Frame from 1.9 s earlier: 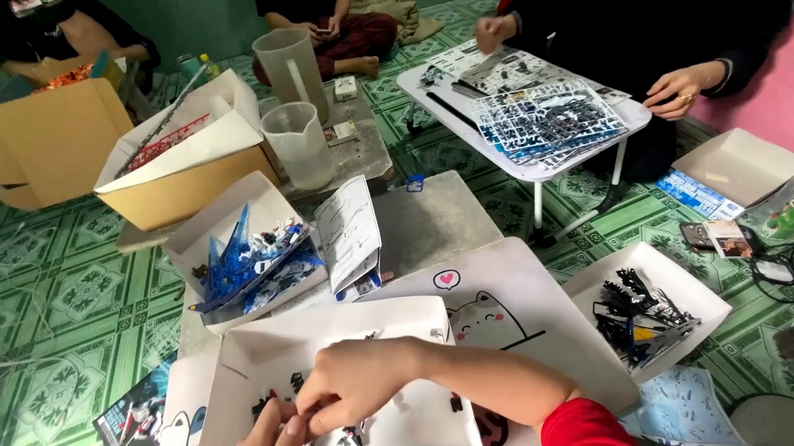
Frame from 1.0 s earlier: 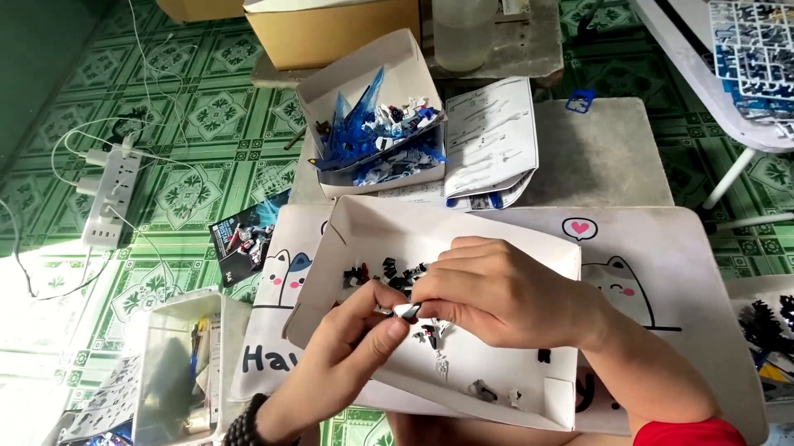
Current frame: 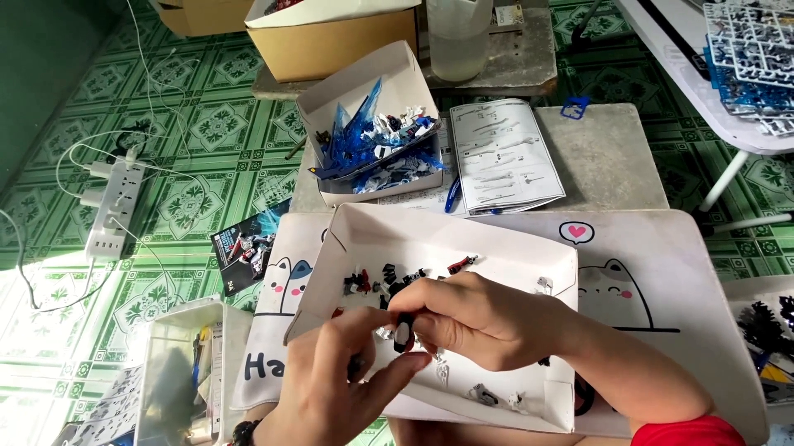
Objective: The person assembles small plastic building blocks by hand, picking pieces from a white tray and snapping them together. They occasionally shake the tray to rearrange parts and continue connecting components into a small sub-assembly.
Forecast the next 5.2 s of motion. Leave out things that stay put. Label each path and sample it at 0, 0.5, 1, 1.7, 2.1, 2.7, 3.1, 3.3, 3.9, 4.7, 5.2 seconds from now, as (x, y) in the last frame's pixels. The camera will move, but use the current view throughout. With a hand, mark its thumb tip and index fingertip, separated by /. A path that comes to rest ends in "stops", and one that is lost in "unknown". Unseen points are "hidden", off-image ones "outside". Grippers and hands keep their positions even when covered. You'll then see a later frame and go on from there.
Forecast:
small black, white and red model sub-assembly: (403, 332) (405, 330) (405, 336) (393, 318) (388, 316) (381, 313) (376, 312) (385, 305) (393, 309) (397, 321) (397, 337)
small black plastic part: (356, 367) hidden hidden (341, 357) (339, 352) (336, 345) (333, 341) (337, 351) (346, 359) hidden hidden
left hand: (420, 354)/(386, 316) (421, 351)/(392, 321) (428, 357)/(392, 331) (389, 330)/(384, 329) (388, 305)/(390, 312) (380, 313)/(387, 317) (369, 310)/(376, 330) (386, 320)/(376, 323) (394, 336)/(390, 299) (392, 336)/(385, 311) (401, 345)/(382, 337)
right hand: (422, 326)/(393, 320) (413, 323)/(402, 325) (419, 330)/(402, 335) (416, 320)/(383, 303) (409, 305)/(370, 286) (425, 304)/(381, 298) (404, 304)/(365, 298) (400, 308)/(370, 285) (403, 310)/(382, 276) (413, 322)/(413, 319) (423, 329)/(400, 334)

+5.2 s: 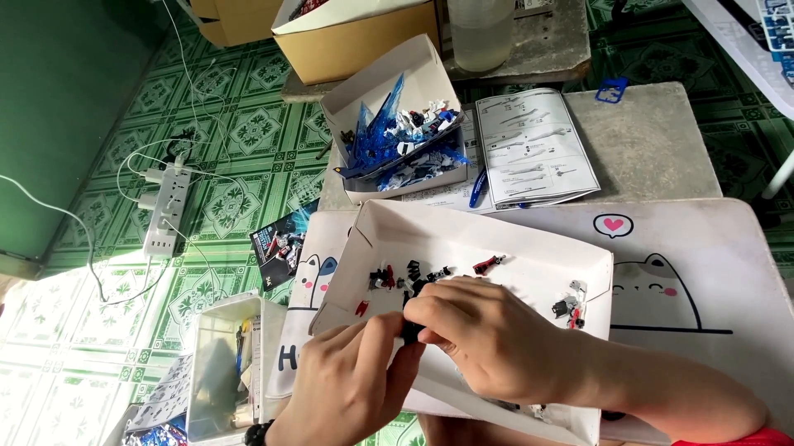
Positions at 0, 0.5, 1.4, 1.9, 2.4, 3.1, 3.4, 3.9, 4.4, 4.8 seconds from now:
left hand: (416, 338)/(397, 329) (409, 354)/(391, 342) (398, 343)/(401, 365) (387, 344)/(417, 361) (385, 325)/(412, 375) (399, 348)/(419, 387) (400, 344)/(424, 381) (403, 338)/(426, 387) (400, 330)/(426, 382) (392, 322)/(424, 378)
right hand: (436, 322)/(412, 326) (430, 341)/(407, 324) (426, 333)/(392, 317) (428, 334)/(393, 314) (425, 326)/(405, 315) (426, 334)/(430, 351) (424, 333)/(432, 360) (422, 325)/(437, 361) (417, 318)/(429, 344) (419, 303)/(436, 350)

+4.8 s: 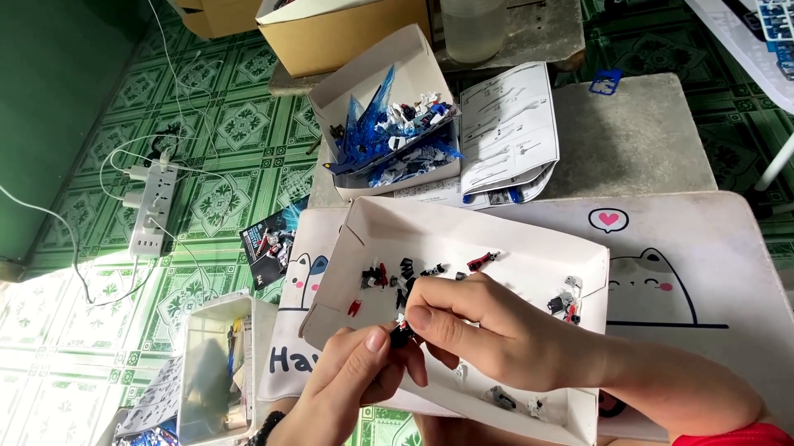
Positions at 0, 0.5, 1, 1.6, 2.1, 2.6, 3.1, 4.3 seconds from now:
small black, white and red model sub-assembly: (401, 332) (400, 331) (408, 338) (409, 349) (399, 331) (407, 318) (430, 286) (430, 292)
left hand: (383, 330)/(417, 386) (383, 327)/(420, 393) (388, 331)/(402, 371) (385, 334)/(405, 383) (375, 312)/(393, 378) (381, 310)/(408, 363) (389, 306)/(397, 274) (398, 309)/(417, 282)
right hand: (411, 312)/(429, 360) (412, 310)/(449, 360) (411, 312)/(459, 364) (409, 318)/(458, 359) (416, 338)/(398, 327) (421, 310)/(406, 315) (446, 272)/(450, 289) (443, 302)/(437, 297)

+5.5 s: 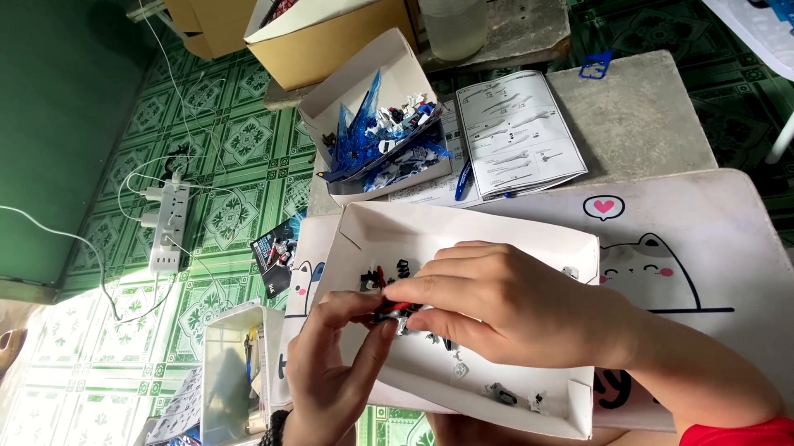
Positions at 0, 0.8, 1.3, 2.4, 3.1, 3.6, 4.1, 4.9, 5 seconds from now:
small black, white and red model sub-assembly: (395, 307) (377, 311) (365, 319) (378, 336) (389, 301) (397, 313) (393, 316) (384, 299) (390, 296)
left hand: (388, 325)/(375, 303) (388, 319)/(397, 308) (380, 322)/(375, 333) (383, 349)/(369, 355) (391, 324)/(384, 332) (446, 350)/(437, 344) (461, 379)/(455, 368) (459, 384)/(442, 382) (459, 383)/(443, 375)
right hand: (411, 327)/(387, 294) (409, 326)/(377, 300) (414, 303)/(371, 295) (405, 334)/(367, 324) (407, 287)/(376, 281) (420, 294)/(383, 311) (419, 304)/(374, 304) (418, 305)/(378, 293) (416, 303)/(378, 277)

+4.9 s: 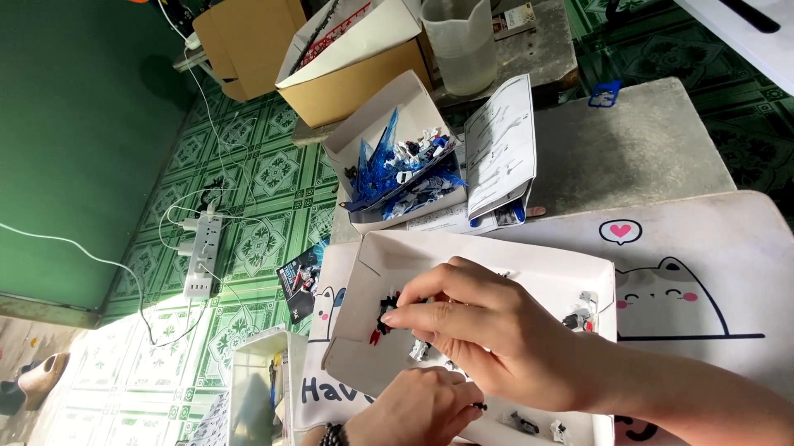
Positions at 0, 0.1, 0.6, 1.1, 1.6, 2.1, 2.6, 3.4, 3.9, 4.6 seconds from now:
small black, white and red model sub-assembly: (395, 322) (399, 319) (400, 330) (400, 350) (405, 351) (411, 361) (409, 342) (402, 347) (405, 352) (403, 362)
left hand: (476, 411)/(460, 409) (476, 410)/(460, 402) (441, 378)/(432, 341) (404, 367)/(402, 337) (420, 369)/(412, 349) (421, 379)/(435, 358) (419, 348)/(396, 339) (415, 345)/(396, 347) (413, 360)/(397, 355) (408, 360)/(392, 361)
right hand: (426, 327)/(388, 316) (423, 326)/(389, 302) (418, 337)/(391, 316) (412, 337)/(395, 334) (414, 345)/(397, 335) (415, 343)/(410, 338) (413, 337)/(401, 326) (409, 341)/(408, 337) (413, 353)/(406, 347) (416, 374)/(402, 351)

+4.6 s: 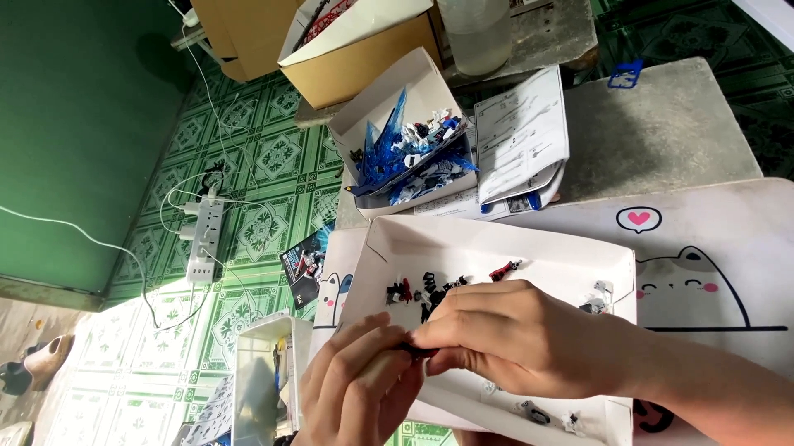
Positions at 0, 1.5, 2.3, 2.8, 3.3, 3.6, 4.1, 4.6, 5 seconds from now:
small black, white and red model sub-assembly: (417, 351) (381, 325) (398, 297) (409, 281) (415, 305) (442, 309) (438, 311) (435, 307) (447, 289)
left hand: (422, 348)/(405, 349) (389, 335)/(407, 327) (416, 311)/(423, 311) (414, 317)/(422, 286) (454, 335)/(469, 320) (446, 329)/(457, 305) (443, 331)/(453, 306) (437, 330)/(448, 329) (448, 341)/(458, 309)
right hand: (432, 363)/(418, 340) (420, 360)/(394, 315) (422, 303)/(401, 285) (426, 281)/(404, 270) (434, 292)/(410, 293) (454, 309)/(429, 304) (446, 311)/(431, 302) (449, 298)/(439, 296) (456, 285)/(447, 281)

